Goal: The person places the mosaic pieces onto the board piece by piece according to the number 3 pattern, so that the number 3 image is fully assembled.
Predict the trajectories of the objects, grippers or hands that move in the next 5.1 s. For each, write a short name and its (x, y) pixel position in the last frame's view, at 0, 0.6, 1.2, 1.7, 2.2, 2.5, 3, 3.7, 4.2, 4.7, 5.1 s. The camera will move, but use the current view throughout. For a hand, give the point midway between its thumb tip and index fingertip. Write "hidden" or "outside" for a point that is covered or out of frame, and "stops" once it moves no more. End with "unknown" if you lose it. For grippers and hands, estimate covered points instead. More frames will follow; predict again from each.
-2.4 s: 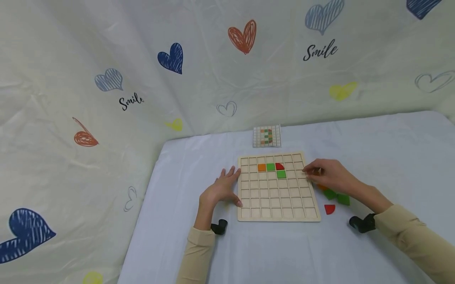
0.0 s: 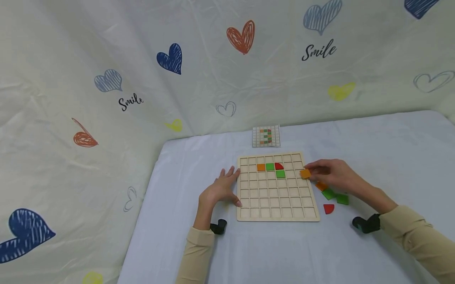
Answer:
orange square tile: (305, 174) (292, 179) (283, 182) stops
right hand: (314, 174) (300, 180) (292, 182) (290, 183) (292, 182) (297, 182) (310, 183) (328, 185) (342, 187) (352, 191) (348, 187)

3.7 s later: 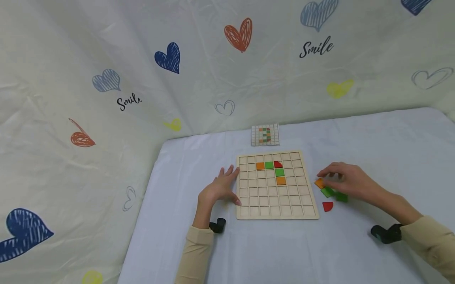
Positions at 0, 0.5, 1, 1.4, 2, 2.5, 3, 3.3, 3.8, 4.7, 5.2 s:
green square tile: (348, 182) (348, 182) (347, 186) (345, 183) (333, 180) (319, 177) (308, 178) (299, 177) (285, 179) (271, 181) (271, 181)
right hand: (328, 182) (342, 184) (352, 188) (348, 184) (339, 179) (327, 179) (318, 179) (309, 179) (294, 180) (279, 183) (280, 182)

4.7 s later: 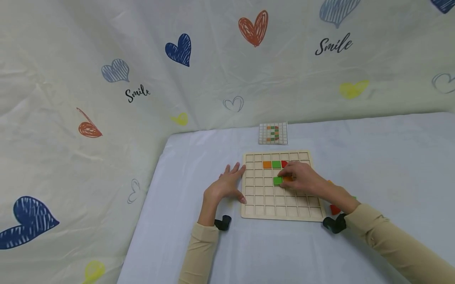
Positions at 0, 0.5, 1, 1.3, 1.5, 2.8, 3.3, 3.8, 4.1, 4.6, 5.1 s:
green square tile: (340, 195) (340, 195) (340, 195) (340, 195) (340, 195) (340, 195) (340, 192) (340, 193) (338, 189) (322, 187) (308, 186)
right hand: (286, 183) (288, 182) (305, 183) (314, 185) (319, 188) (334, 190) (341, 193) (343, 196) (340, 190) (330, 188) (316, 187)

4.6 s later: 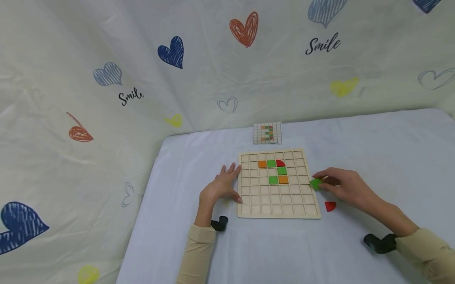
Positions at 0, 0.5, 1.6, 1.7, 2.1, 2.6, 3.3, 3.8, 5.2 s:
green square tile: (316, 184) (303, 183) (285, 188) stops
red quarter-circle tile: (331, 206) (331, 206) (331, 206) (331, 206) (331, 206) (331, 206) (331, 206) (331, 206) (319, 192)
right hand: (325, 184) (311, 185) (294, 189) (294, 190) (292, 191) (295, 189) (317, 188) (332, 194) (324, 197)

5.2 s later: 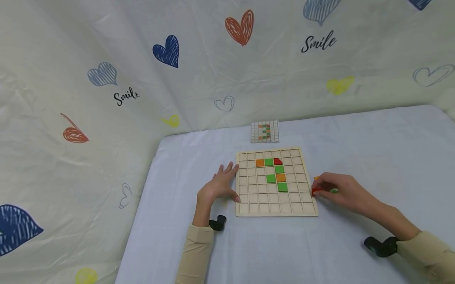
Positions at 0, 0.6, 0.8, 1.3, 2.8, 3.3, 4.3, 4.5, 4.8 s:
red quarter-circle tile: (316, 190) (296, 185) (292, 184) (290, 185) (283, 197) stops
right hand: (321, 195) (302, 187) (299, 186) (296, 187) (288, 198) (298, 195) (329, 194) (331, 194) (337, 196)

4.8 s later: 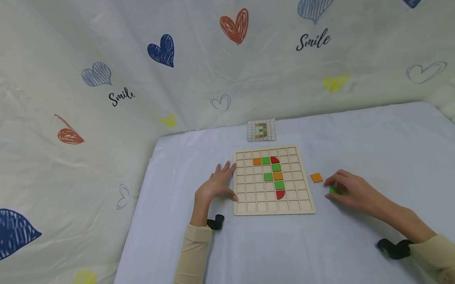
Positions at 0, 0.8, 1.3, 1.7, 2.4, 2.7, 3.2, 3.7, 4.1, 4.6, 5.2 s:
green square tile: (336, 191) (335, 190) (326, 190) (315, 190) (297, 188) (286, 190) (277, 192) (271, 194) stops
right hand: (333, 193) (338, 194) (332, 190) (323, 190) (306, 188) (295, 192) (285, 195) (278, 196) (279, 198) (287, 193) (307, 184)

